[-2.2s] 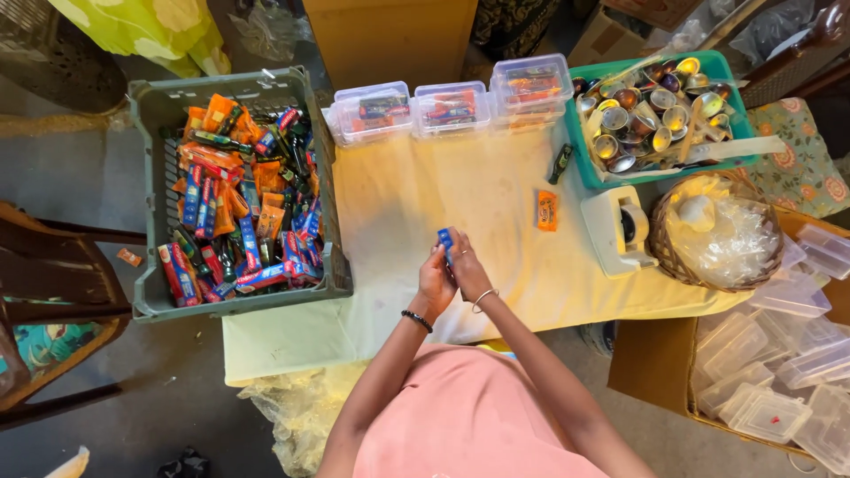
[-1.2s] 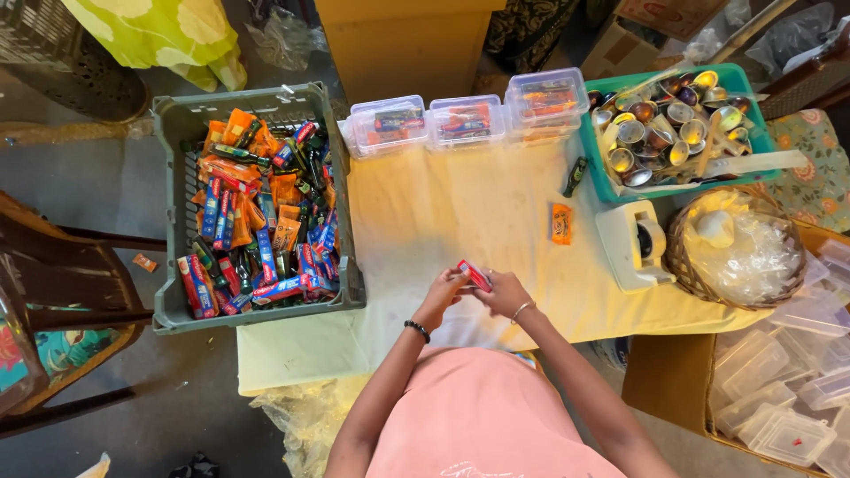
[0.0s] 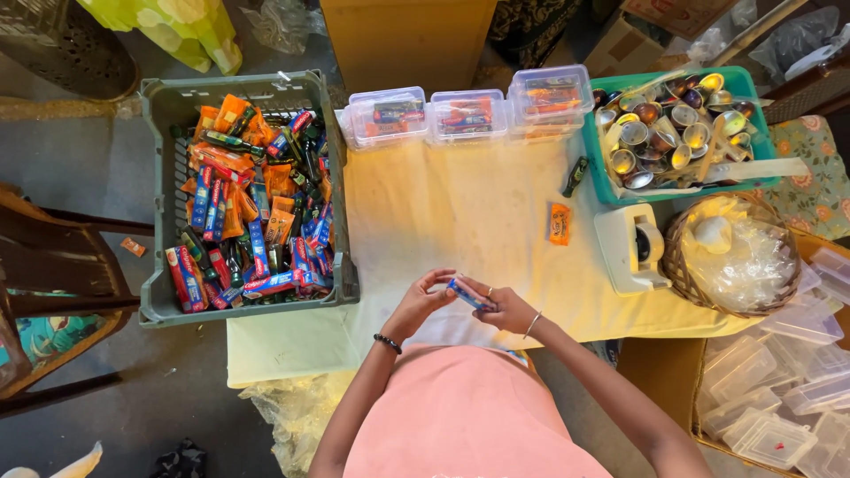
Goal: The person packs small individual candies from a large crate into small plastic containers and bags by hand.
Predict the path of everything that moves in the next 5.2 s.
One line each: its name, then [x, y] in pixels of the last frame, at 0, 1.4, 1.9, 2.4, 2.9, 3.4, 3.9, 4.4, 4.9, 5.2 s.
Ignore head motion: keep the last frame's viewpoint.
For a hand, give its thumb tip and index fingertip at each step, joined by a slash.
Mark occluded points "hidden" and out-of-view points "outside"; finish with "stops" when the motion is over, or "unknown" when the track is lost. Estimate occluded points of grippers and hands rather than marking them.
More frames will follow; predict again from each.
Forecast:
red and blue toothpaste box: [470, 296] [478, 301] [491, 287] [489, 260] [491, 255] [486, 246] [491, 246] [490, 247] [475, 256] [487, 236]
flat brown strip: [475, 291] [483, 294] [498, 283] [498, 254] [501, 249] [497, 242] [500, 246] [499, 248] [496, 253] [499, 240]
left hand: [451, 289]/[456, 278] [462, 293]/[459, 279] [476, 281]/[473, 270] [474, 255]/[471, 244] [473, 247]/[467, 237] [468, 242]/[463, 231] [469, 240]/[466, 238] [475, 245]/[474, 239] [458, 255]/[455, 249] [463, 256]/[459, 252]
right hand: [477, 318]/[459, 277] [480, 316]/[467, 272] [498, 304]/[478, 265] [496, 277]/[483, 237] [495, 271]/[482, 230] [494, 262]/[478, 229] [498, 261]/[485, 228] [496, 264]/[483, 232] [496, 260]/[482, 240] [484, 240]/[482, 231]

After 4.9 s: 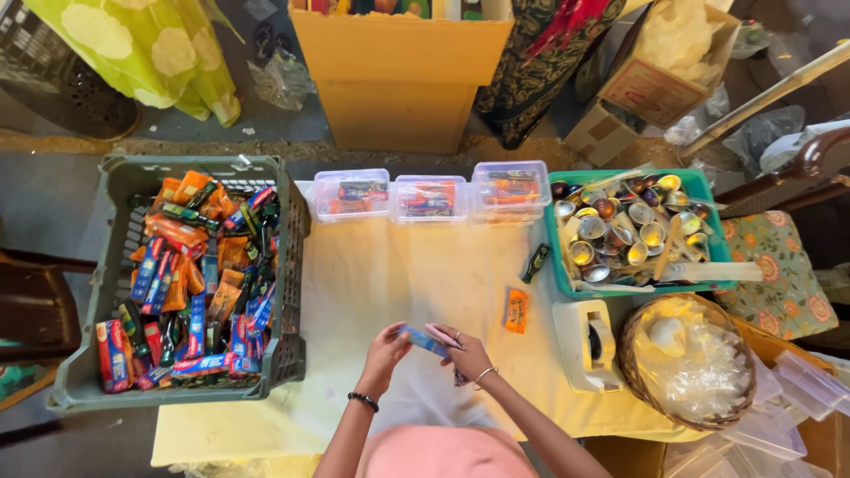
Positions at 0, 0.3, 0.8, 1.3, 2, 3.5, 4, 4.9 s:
red and blue toothpaste box: [425, 341] [442, 318] [449, 325] stops
flat brown strip: [446, 340] [448, 325] [304, 358] stops
small clear plastic bag: hidden hidden hidden hidden hidden [690, 347] [655, 291] [391, 333]
left hand: [409, 337]/[410, 327] [420, 333]/[419, 326] [340, 332]/[352, 327] [374, 339]/[373, 331] [666, 377]/[677, 353] [680, 353]/[674, 348] [650, 293]/[658, 294] [411, 326]/[404, 308]
right hand: [445, 348]/[434, 324] [434, 326]/[435, 313] [440, 363]/[437, 351] [633, 390]/[634, 381] [677, 362]/[673, 355] [719, 353]/[713, 346] [678, 347]/[706, 335] [529, 351]/[520, 324]

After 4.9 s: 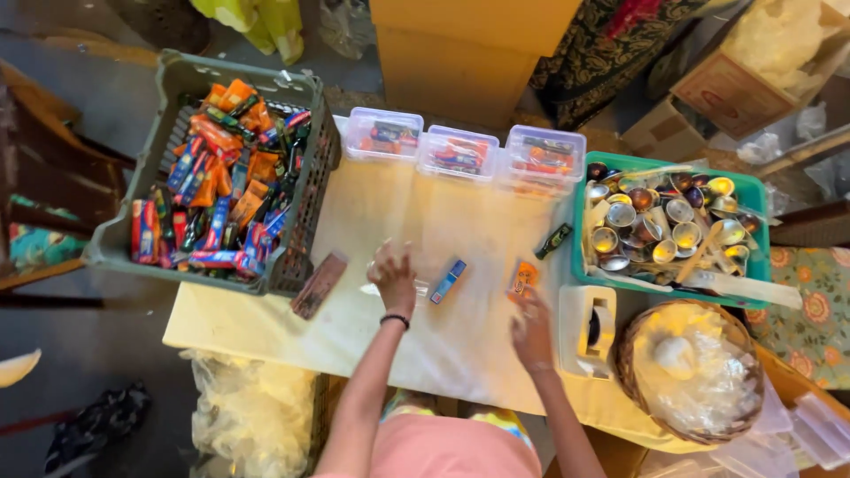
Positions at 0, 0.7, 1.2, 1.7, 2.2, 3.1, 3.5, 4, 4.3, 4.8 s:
red and blue toothpaste box: [448, 280] [471, 289] [489, 281] [489, 285] [433, 273] [398, 239] stops
orange sachet: [523, 279] [523, 279] [523, 279] [523, 279] [523, 279] [523, 279] [523, 276] [441, 291] [421, 258] [407, 232]
small clear plastic bag: [396, 272] [398, 228] [397, 227] [400, 229] [395, 220] [405, 225] [404, 221] [409, 228] stops
left hand: [415, 271]/[413, 253] [412, 273]/[405, 243] [407, 262]/[406, 239] stops
right hand: [518, 319]/[515, 290] [469, 307]/[486, 297] [476, 298]/[493, 289] [495, 300]/[506, 291] [443, 281]/[446, 269] [426, 281]/[417, 263] [507, 285]/[537, 284] [446, 299]/[445, 297] [424, 267]/[421, 263] [429, 265]/[426, 263]

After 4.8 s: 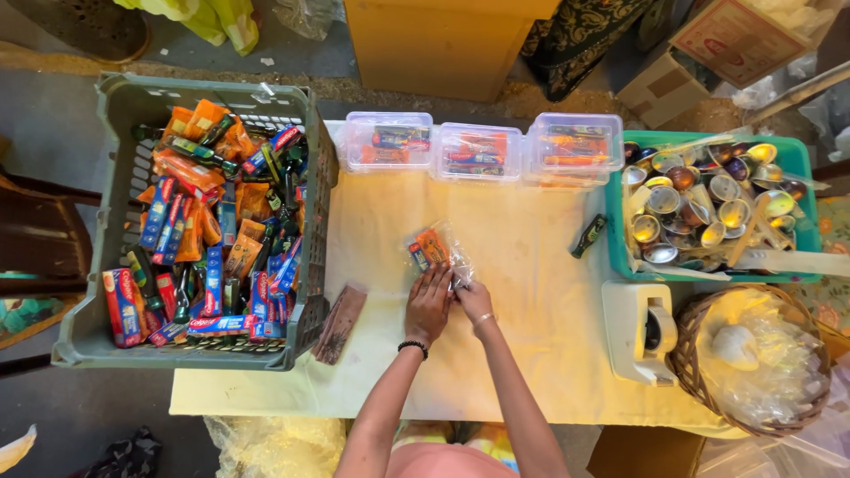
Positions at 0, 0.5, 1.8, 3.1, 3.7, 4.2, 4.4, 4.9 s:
small dark green bottle: [588, 235] [585, 231] [460, 262] [468, 268] stops
small clear plastic bag: [440, 258] [441, 255] [440, 258] [442, 264] [454, 287] stops
clear plastic hinged container: hidden hidden hidden outside outside outside outside [581, 363]
left hand: [449, 291]/[449, 269] [450, 291]/[447, 267] [448, 290]/[447, 269] [448, 301]/[464, 273] [476, 337]/[485, 302] [514, 372]/[513, 346] [533, 364]/[520, 340] [575, 392]/[554, 345]
right hand: [461, 286]/[456, 285] [555, 259]/[560, 245] [475, 288]/[488, 285] outside [800, 444]/outside outside [802, 447]/outside [620, 406]/[601, 363]

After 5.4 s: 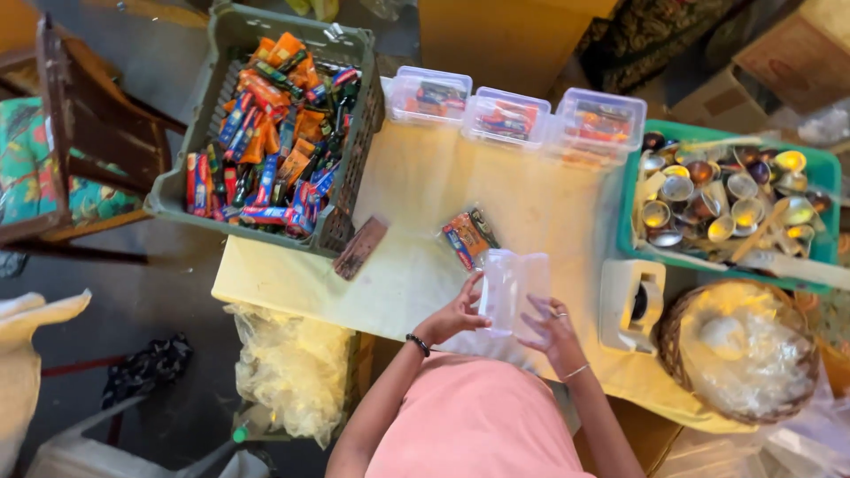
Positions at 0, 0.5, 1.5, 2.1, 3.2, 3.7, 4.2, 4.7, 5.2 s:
red and blue toothpaste box: [458, 248] [440, 245] [399, 255] [398, 255] [394, 264] stops
orange sachet: [470, 238] [452, 236] [414, 248] [412, 249] stops
small dark green bottle: [485, 230] [464, 227] [427, 244] [426, 246] stops
small clear plastic bag: [470, 240] [453, 238] [412, 253] [411, 252] [408, 259] stops
clear plastic hinged container: [513, 293] [537, 287] [509, 255] [509, 255] [494, 257] [508, 256] [506, 254] [500, 251] [500, 251]
left hand: [489, 327]/[484, 273] [438, 254]/[442, 260] [392, 278]/[391, 275] [381, 257]/[384, 258] stops
right hand: [538, 320]/[542, 303] [573, 317]/[578, 309] [429, 258]/[431, 230] [440, 244]/[444, 233] [484, 281]/[505, 247] [489, 277]/[506, 230] [495, 279]/[511, 229] [451, 249]/[462, 226] [429, 250]/[436, 250]

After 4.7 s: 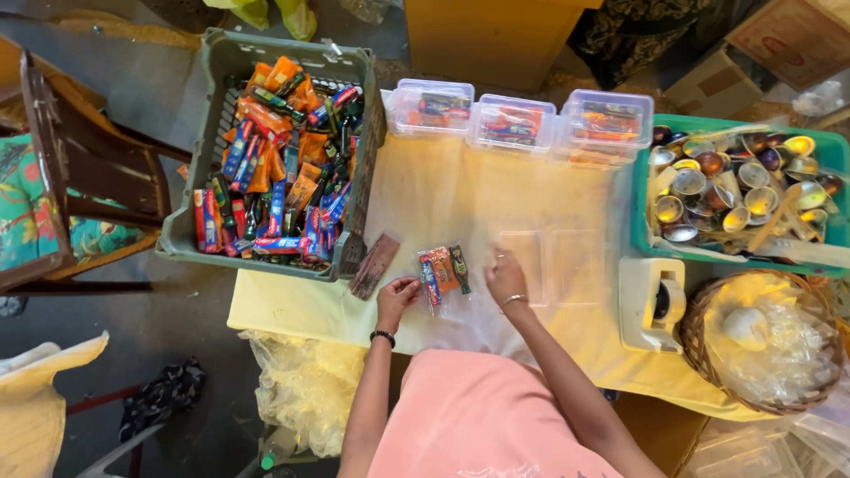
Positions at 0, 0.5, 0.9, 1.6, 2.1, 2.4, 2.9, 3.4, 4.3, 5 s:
red and blue toothpaste box: [430, 281] [429, 282] [432, 277] [518, 267] [502, 256] [501, 256] [503, 266] [490, 271] [482, 273] [485, 267]
orange sachet: [444, 271] [442, 271] [444, 265] [530, 260] [516, 252] [517, 252] [516, 262] [503, 269] [495, 268] [497, 260]
small dark green bottle: [460, 268] [456, 268] [458, 263] [543, 264] [531, 264] [531, 260] [531, 263] [516, 269] [507, 265] [509, 258]
small clear plastic bag: [445, 278] [442, 278] [444, 265] [529, 260] [518, 256] [517, 256] [516, 263] [503, 270] [494, 269] [497, 261]
clear plastic hinged container: [547, 267] [547, 267] [547, 267] [547, 267] [547, 267] [547, 267] [549, 267] [509, 273] [500, 266] [501, 255]
left hand: [415, 282]/[416, 280] [415, 282]/[416, 280] [417, 279]/[419, 278] [508, 263]/[505, 263] [511, 266]/[514, 247] [510, 277]/[510, 247] [498, 285]/[499, 254] [484, 346]/[492, 311] [476, 250]/[465, 252] [472, 247]/[469, 246]
right hand: [487, 265]/[496, 239] [460, 265]/[466, 264] [471, 255]/[474, 255] [555, 257]/[558, 258] [542, 273]/[542, 248] [544, 282]/[541, 250] [601, 274]/[602, 271] [486, 298]/[517, 263] [471, 307]/[504, 256] [474, 304]/[504, 251]

